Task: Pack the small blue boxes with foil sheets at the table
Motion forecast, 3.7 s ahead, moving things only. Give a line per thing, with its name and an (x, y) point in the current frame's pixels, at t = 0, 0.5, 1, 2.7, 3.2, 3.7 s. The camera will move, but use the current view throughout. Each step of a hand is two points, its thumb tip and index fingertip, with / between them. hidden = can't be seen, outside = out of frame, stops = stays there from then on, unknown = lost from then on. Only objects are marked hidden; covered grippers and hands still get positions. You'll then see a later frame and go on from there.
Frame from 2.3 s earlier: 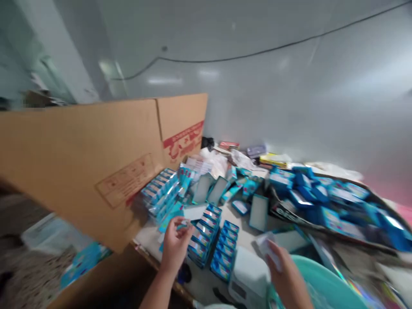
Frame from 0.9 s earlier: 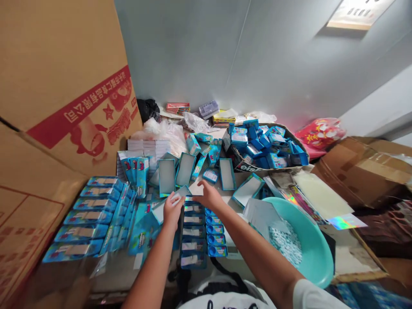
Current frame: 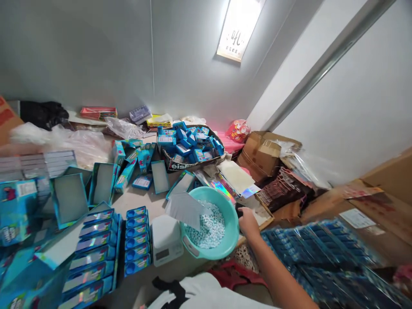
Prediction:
clear plastic bag: hidden (232, 186) (230, 210) hidden hidden hidden
right hand: (244, 217)/(237, 209) (238, 186)/(237, 182) (227, 197)/(223, 199) unknown

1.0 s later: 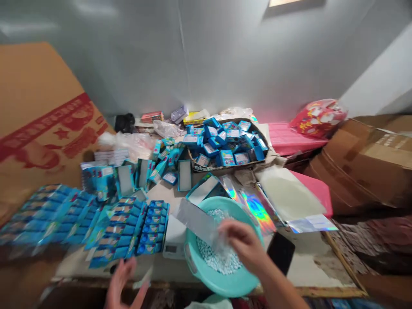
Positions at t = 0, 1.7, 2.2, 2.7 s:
clear plastic bag: (222, 246) outside outside hidden
right hand: (224, 226)/(220, 225) outside unknown

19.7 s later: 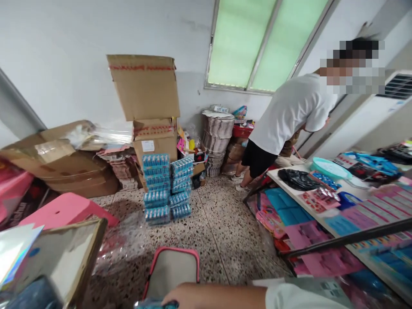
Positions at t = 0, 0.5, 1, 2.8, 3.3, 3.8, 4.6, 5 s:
tray of small blue boxes: (154, 305) (167, 225) (157, 207) hidden hidden hidden hidden hidden
clear plastic bag: (154, 305) (166, 225) (156, 207) hidden hidden hidden hidden hidden
right hand: outside/(157, 308) (177, 222)/(170, 220) (160, 205)/(157, 203) unknown

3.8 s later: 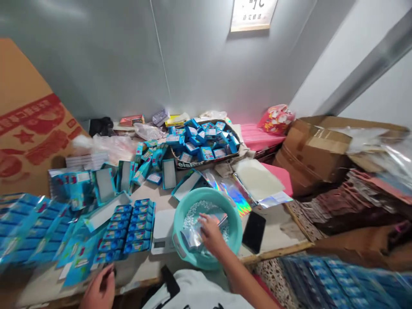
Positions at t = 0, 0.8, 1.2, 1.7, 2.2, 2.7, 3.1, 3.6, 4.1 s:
holographic foil sticker sheet: (201, 232) (201, 227) (153, 221) (79, 279) outside outside (64, 272) (177, 225) (179, 219)
small foil sticker strip: hidden hidden hidden hidden hidden hidden (64, 291) (97, 266) (109, 258)
right hand: (204, 230)/(198, 219) (207, 230)/(193, 221) (157, 241)/(136, 242) (112, 264)/(95, 255) (69, 290)/(69, 293) outside (93, 247)/(100, 249) (172, 231)/(174, 219) (109, 261)/(116, 259)

